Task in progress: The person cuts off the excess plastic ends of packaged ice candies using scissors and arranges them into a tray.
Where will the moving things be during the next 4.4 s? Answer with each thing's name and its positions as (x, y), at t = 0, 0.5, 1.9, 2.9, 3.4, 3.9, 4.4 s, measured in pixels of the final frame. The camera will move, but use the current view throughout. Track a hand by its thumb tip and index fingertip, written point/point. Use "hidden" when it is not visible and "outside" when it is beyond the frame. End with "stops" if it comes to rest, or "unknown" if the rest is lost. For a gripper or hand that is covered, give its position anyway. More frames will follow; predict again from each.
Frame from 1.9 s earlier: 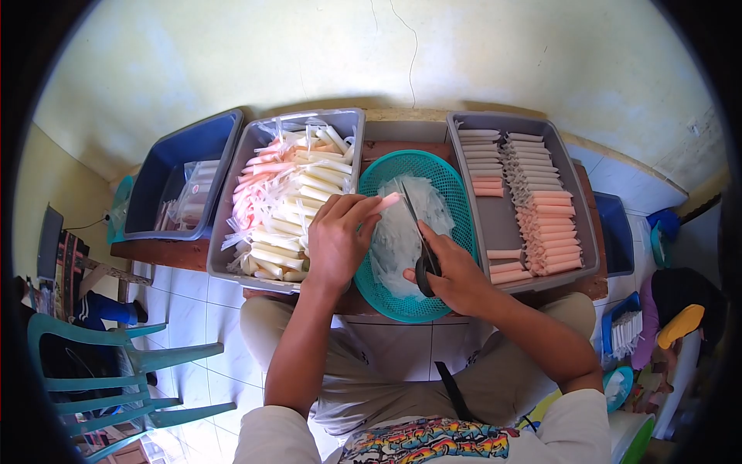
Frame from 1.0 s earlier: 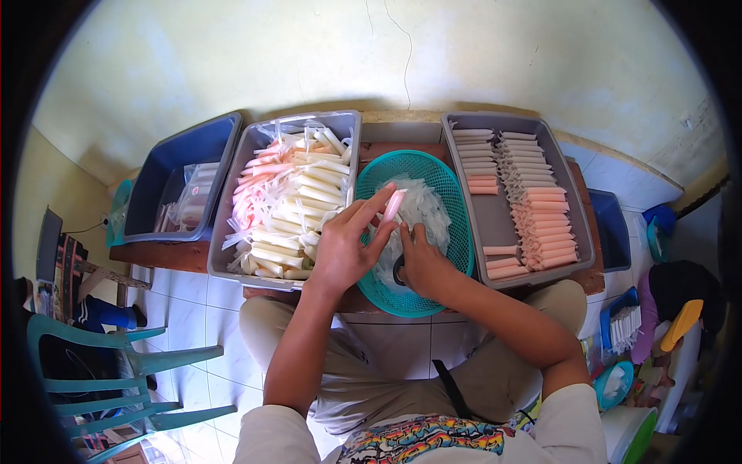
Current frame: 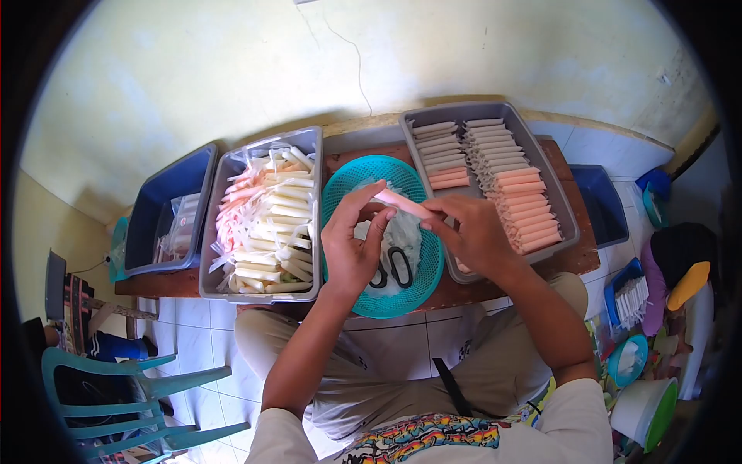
pink ice candy: (405, 204) (500, 191) (526, 197) stops
left hand: (388, 212)/(378, 180) (480, 200)/(474, 186) (500, 213)/(506, 194) (480, 222)/(483, 205) (459, 235)/(458, 236) (461, 242)/(459, 242) (463, 242)/(462, 234)
right hand: (423, 225)/(424, 209) (514, 196)/(513, 181) (537, 196)/(540, 191) (518, 206)/(520, 198) (489, 240)/(487, 228) (492, 243)/(490, 242) (486, 243)/(484, 233)

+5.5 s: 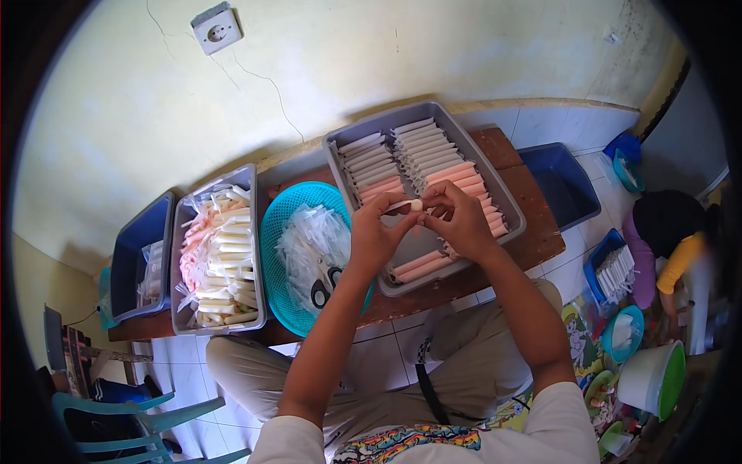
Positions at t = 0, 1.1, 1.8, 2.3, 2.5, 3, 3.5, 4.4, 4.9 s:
black-handled scissors: (321, 266) (321, 266) (321, 266) (321, 266) (321, 266) (322, 267) (325, 264) (304, 256) (304, 255)
pink ice candy: (415, 206) (295, 237) (273, 240) (275, 238) (267, 239) (264, 243) stops
left hand: (420, 216)/(409, 200) (311, 233)/(295, 220) (284, 251)/(274, 225) (279, 253)/(273, 227) (271, 255)/(266, 230) (267, 257)/(261, 233) (266, 256)/(262, 234) (259, 250)/(253, 229) (262, 251)/(259, 232)
right hand: (417, 218)/(426, 198) (304, 226)/(297, 214) (285, 216)/(289, 212) (299, 206)/(299, 210) (296, 219)/(297, 219) (319, 296)/(322, 266) (325, 294)/(323, 248) (304, 304)/(294, 242) (302, 300)/(294, 238)

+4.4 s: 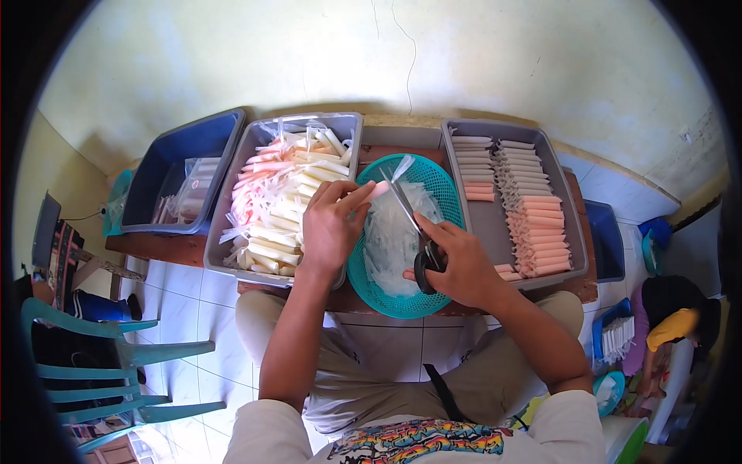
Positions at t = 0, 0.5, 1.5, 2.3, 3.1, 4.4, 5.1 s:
black-handled scissors: (417, 230) (417, 229) (418, 234) (419, 235) (407, 232) (409, 244) (409, 244)
pink ice candy: (373, 193) (378, 197) (378, 200) (378, 200) (382, 194) (394, 191) (468, 206)
left hand: (365, 206)/(372, 182) (368, 209)/(378, 188) (368, 209)/(382, 192) (365, 211)/(379, 193) (374, 209)/(376, 185) (400, 210)/(393, 187) (466, 212)/(460, 193)
right hand: (406, 280)/(416, 212) (403, 274)/(416, 208) (403, 280)/(416, 217) (406, 275)/(417, 216) (395, 263)/(412, 218) (417, 253)/(412, 217) (487, 223)/(491, 211)

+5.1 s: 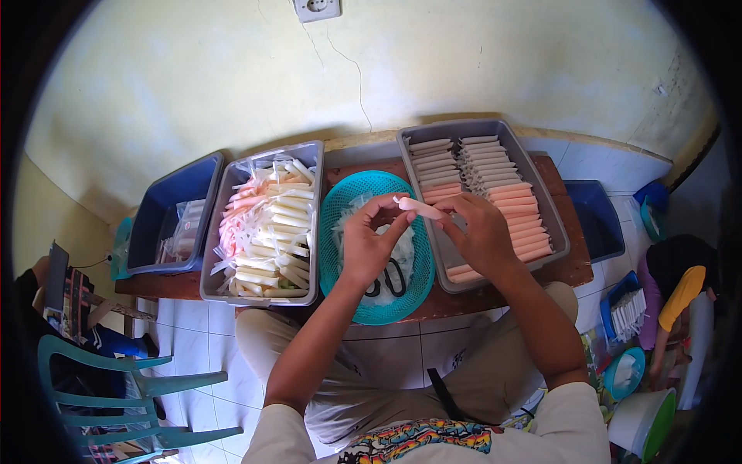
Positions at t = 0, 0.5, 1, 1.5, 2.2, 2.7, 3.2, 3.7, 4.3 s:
pink ice candy: (420, 209) (503, 210) (514, 217) stops
pink ice candy: (460, 269) (460, 269) (460, 269) (460, 269) (460, 269) (460, 269) (471, 265) stops
left hand: (412, 215)/(406, 199) (485, 210)/(488, 198) (499, 235)/(499, 216) (498, 242)/(503, 217) (496, 243)/(501, 215) (470, 252)/(476, 234) (451, 263)/(450, 264) (458, 261)/(454, 261) (459, 265)/(458, 260)
right hand: (438, 221)/(441, 209) (522, 212)/(522, 203) (537, 208)/(532, 210) (536, 210)/(532, 209) (536, 204)/(532, 208) (495, 243)/(494, 236) (478, 266)/(475, 261) (475, 270)/(481, 270) (480, 267)/(487, 266)

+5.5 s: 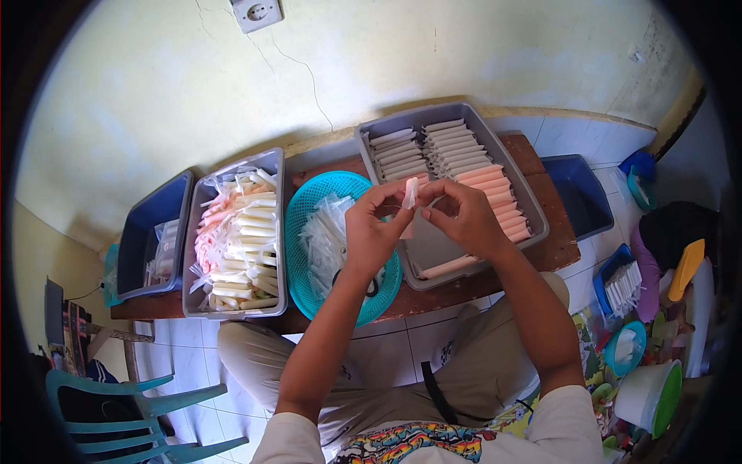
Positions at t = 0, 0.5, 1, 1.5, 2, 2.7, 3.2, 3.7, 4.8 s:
black-handled scissors: (341, 263) (341, 263) (341, 263) (341, 263) (341, 263) (342, 262) (345, 249) (339, 246) (335, 239)
pink ice candy: (409, 206) (370, 220) (333, 234) (320, 233) (300, 229) (304, 225) (289, 224) (268, 217) (293, 223)
left hand: (414, 203)/(407, 183) (373, 231)/(374, 209) (335, 250)/(335, 223) (320, 251)/(320, 229) (304, 244)/(301, 219) (308, 239)/(304, 218) (293, 237)/(287, 215) (270, 231)/(264, 213) (291, 240)/(291, 218)
right hand: (421, 216)/(419, 203) (383, 211)/(377, 196) (357, 207)/(361, 211) (354, 195)/(354, 194) (345, 218)/(354, 189) (344, 286)/(349, 247) (348, 284)/(351, 237) (340, 285)/(340, 231) (330, 279)/(333, 223)

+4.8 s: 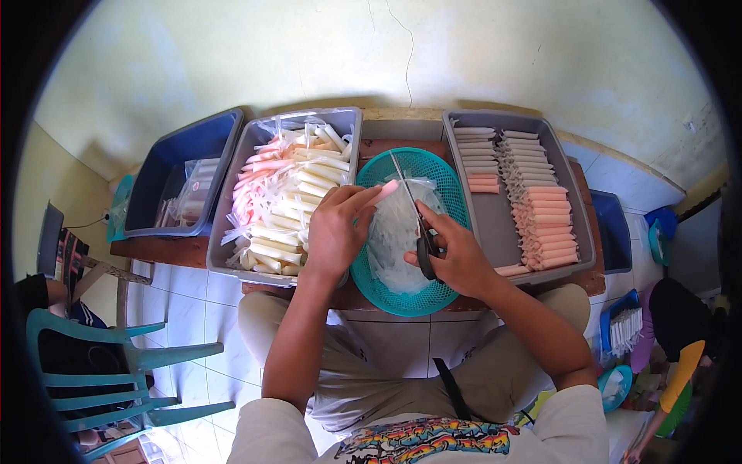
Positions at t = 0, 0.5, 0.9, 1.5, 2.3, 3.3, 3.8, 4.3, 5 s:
black-handled scissors: (419, 220) (419, 221) (418, 225) (421, 224) (409, 233) (427, 245) stops
pink ice candy: (383, 193) (386, 194) (388, 197) (382, 196) (382, 196) (463, 217) (530, 212) (557, 222) (551, 228)
left hand: (370, 210)/(379, 186) (371, 209)/(384, 188) (374, 210)/(392, 189) (366, 210)/(378, 190) (366, 212)/(374, 191) (460, 228)/(457, 207) (528, 217)/(524, 201) (539, 223)/(536, 212) (535, 237)/(534, 224)
right hand: (406, 261)/(418, 202) (405, 258)/(419, 203) (403, 255)/(419, 206) (405, 257)/(428, 210) (406, 269)/(418, 226) (476, 234)/(475, 210) (539, 226)/(540, 208) (574, 225)/(571, 218) (572, 223)/(563, 222)

